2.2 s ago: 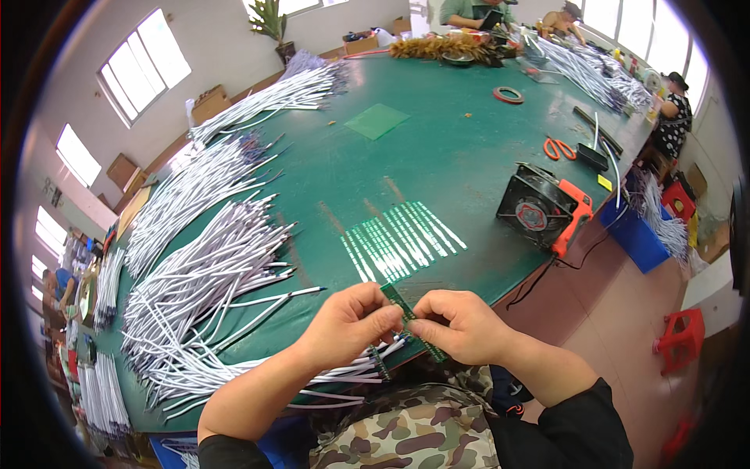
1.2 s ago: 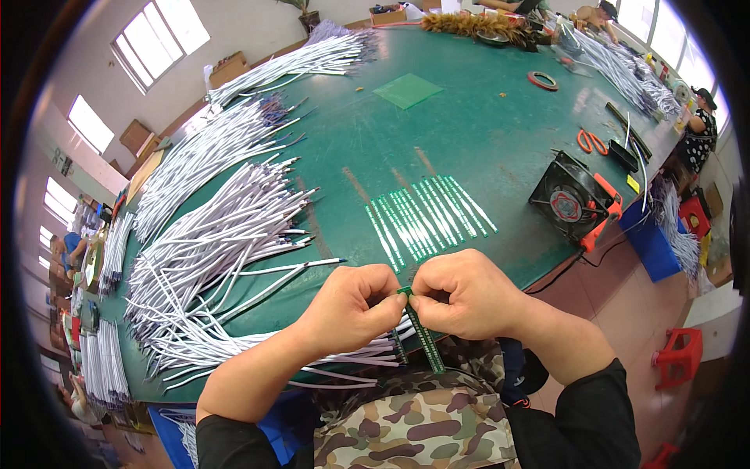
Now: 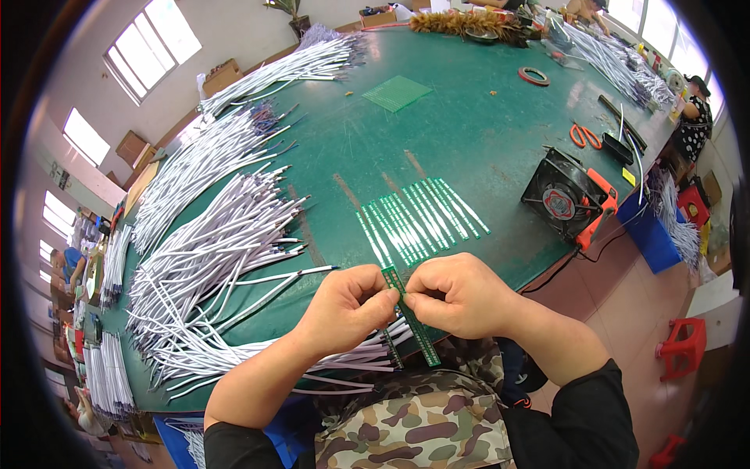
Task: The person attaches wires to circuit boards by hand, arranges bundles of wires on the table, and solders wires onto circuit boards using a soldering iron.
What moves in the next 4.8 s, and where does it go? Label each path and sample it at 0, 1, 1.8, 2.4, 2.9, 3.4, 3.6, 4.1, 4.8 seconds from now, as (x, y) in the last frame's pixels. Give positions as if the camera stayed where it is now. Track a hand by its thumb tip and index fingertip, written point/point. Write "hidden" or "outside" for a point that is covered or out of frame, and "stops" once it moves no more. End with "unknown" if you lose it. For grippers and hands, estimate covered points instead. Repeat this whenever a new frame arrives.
narrow green circuit board strip: (414, 315) (412, 307) (409, 298) (404, 287) (404, 281) (404, 277) (416, 263) (486, 213) (473, 201)
narrow green circuit board strip: (408, 318) (405, 308) (403, 300) (397, 289) (398, 283) (398, 280) (389, 284) (367, 291) (361, 298)
left hand: (395, 295)/(384, 309) (395, 297)/(385, 310) (401, 299)/(391, 313) (394, 284)/(388, 300) (404, 299)/(395, 314) (402, 297)/(392, 311) (394, 296)/(385, 310) (370, 300)/(366, 312) (364, 304)/(360, 317)
right hand: (411, 300)/(416, 301) (412, 298)/(423, 299) (416, 304)/(423, 304) (418, 303)/(421, 302) (417, 303)/(425, 305) (418, 299)/(422, 300) (425, 286)/(427, 291) (480, 204)/(485, 203) (451, 257)/(472, 215)

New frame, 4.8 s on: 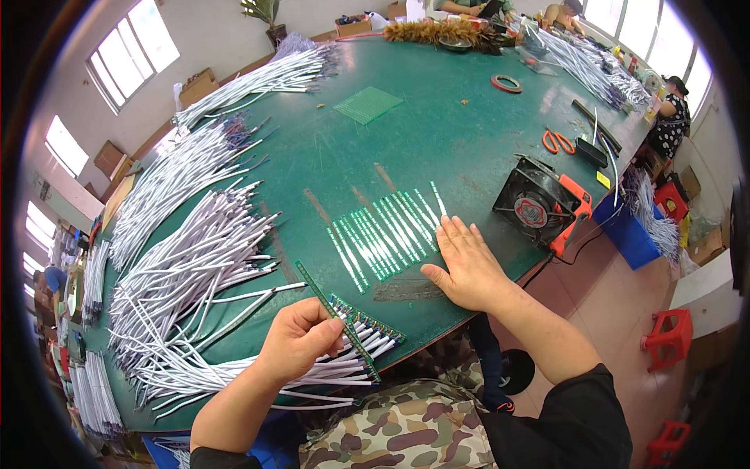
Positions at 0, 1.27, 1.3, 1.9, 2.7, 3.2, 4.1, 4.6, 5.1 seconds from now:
narrow green circuit board strip: (334, 314) (336, 316) (336, 316) (360, 296) (448, 209) stops
left hand: (337, 320)/(335, 333) (339, 322)/(337, 333) (339, 322)/(337, 333) (369, 306)/(366, 319) (266, 331)/(274, 329) (270, 411)/(260, 389) (344, 398)/(344, 388) (355, 403)/(355, 394) (358, 411)/(360, 397)
right hand: (424, 269)/(443, 226) (436, 249)/(438, 217) (437, 249)/(439, 217) (402, 323)/(399, 285) (458, 222)/(460, 215) (422, 354)/(422, 344) (392, 383)/(383, 387) (389, 399)/(387, 396) (391, 396)/(391, 395)

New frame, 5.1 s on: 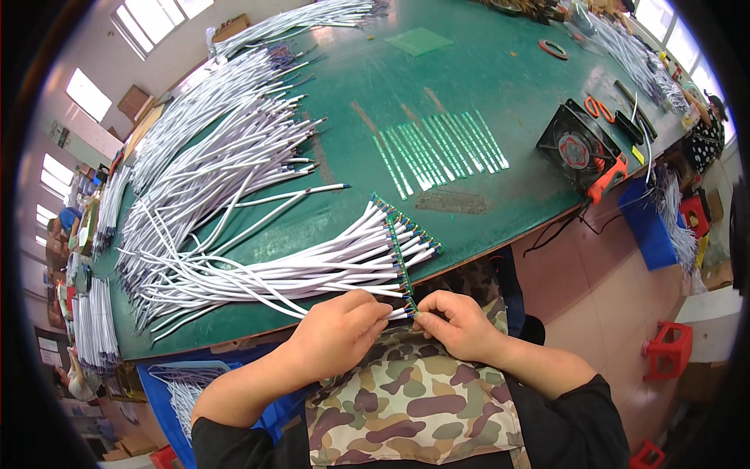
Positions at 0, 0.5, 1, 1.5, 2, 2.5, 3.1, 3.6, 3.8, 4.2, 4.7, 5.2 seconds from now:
left hand: (380, 330)/(385, 313) (319, 306)/(316, 245) (364, 271)/(359, 203) (387, 230)/(388, 196) (391, 236)/(401, 212) (396, 235)/(399, 215) (397, 242)/(404, 203) (402, 254)/(416, 200) (405, 251)/(417, 194) (409, 241)/(399, 194) (399, 258)/(407, 192) (393, 242)/(403, 205)
right hand: (417, 319)/(416, 319) (428, 298)/(432, 288) (417, 223)/(417, 223) (410, 226)/(415, 222) (417, 230)/(413, 231) (419, 235)/(426, 232) (429, 234)/(429, 235) (433, 242)/(435, 243) (431, 241)/(439, 240) (426, 239)/(436, 237) (423, 250)/(426, 255) (416, 233)/(413, 234)

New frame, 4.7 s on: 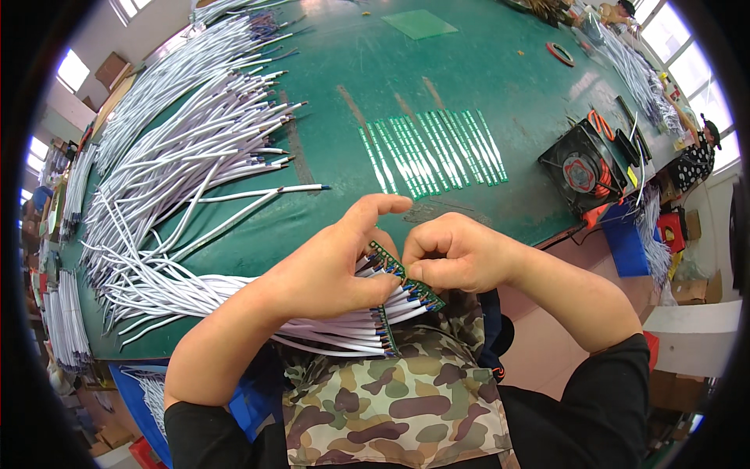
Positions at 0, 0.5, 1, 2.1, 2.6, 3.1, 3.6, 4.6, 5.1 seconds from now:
white wire bundle on a green circuit board: (325, 295) (320, 286) (320, 267) (324, 270) (331, 278) (335, 281) (330, 281) (337, 276) (334, 272)
left hand: (386, 282)/(399, 204) (381, 267)/(394, 222) (390, 232)/(388, 209) (380, 253)/(399, 242) (394, 264)/(403, 243) (406, 262)/(414, 247) (409, 257)/(413, 245) (406, 248)/(411, 237) (405, 234)/(402, 232)
right hand: (414, 275)/(416, 279) (408, 256)/(403, 255) (420, 248)/(406, 236) (429, 242)/(418, 234) (425, 244)/(413, 232) (423, 248)/(427, 247) (434, 247)/(432, 240) (446, 250)/(442, 243) (427, 236)/(432, 227)

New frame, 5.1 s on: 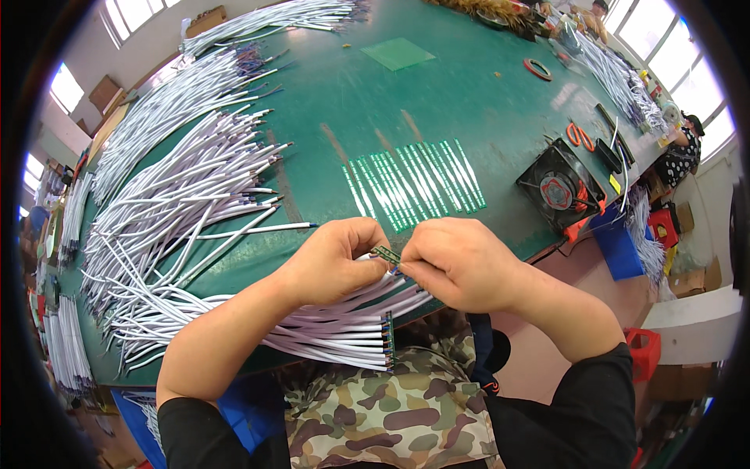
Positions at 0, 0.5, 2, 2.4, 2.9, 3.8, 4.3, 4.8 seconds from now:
white wire bundle on a green circuit board: (325, 305) (336, 296) (338, 310) (337, 313) (339, 312) (340, 316) stops
left hand: (388, 267)/(385, 265) (362, 264)/(381, 223) (391, 294)/(404, 289) (392, 304)/(405, 299) (403, 311)/(419, 305) (410, 302)/(418, 298) (407, 302)/(415, 302) (407, 314)/(409, 311)
right hand: (407, 269)/(412, 260) (430, 285)/(430, 282) (423, 292)/(424, 293) (422, 293)/(428, 290) (425, 294)/(430, 306) (426, 290)/(430, 302) (426, 295)/(430, 302) (426, 303)/(421, 313)

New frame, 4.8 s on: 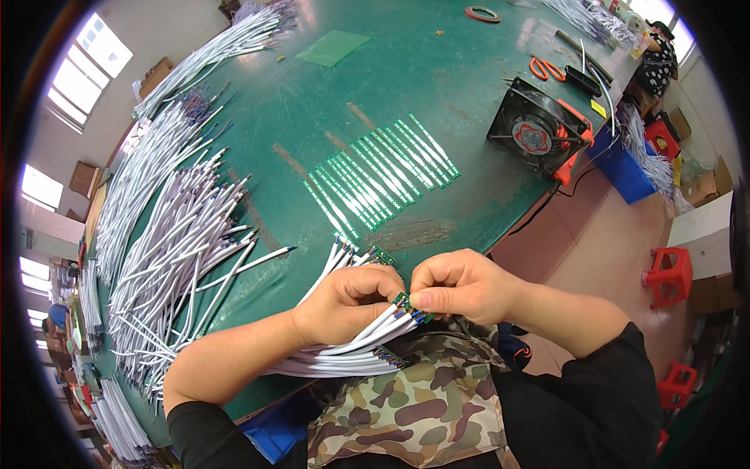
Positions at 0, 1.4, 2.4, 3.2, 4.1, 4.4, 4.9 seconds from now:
white wire bundle on a green circuit board: (311, 362) (311, 362) (311, 362) (311, 362) (311, 362) (311, 362) (309, 337)
white wire bundle on a green circuit board: (335, 335) (321, 326) (326, 323) (333, 320) (326, 309) stops
left hand: (400, 313)/(402, 309) (406, 329)/(400, 322) (410, 344)/(405, 312) (422, 335)/(417, 285) (328, 391)/(313, 308) (328, 382)/(314, 315) (345, 342)/(324, 287)
right hand: (413, 300)/(413, 309) (416, 311)/(419, 312) (425, 298)/(421, 305) (435, 323)/(440, 324) (459, 294)/(458, 298) (434, 350)/(434, 339) (410, 322)/(411, 339)

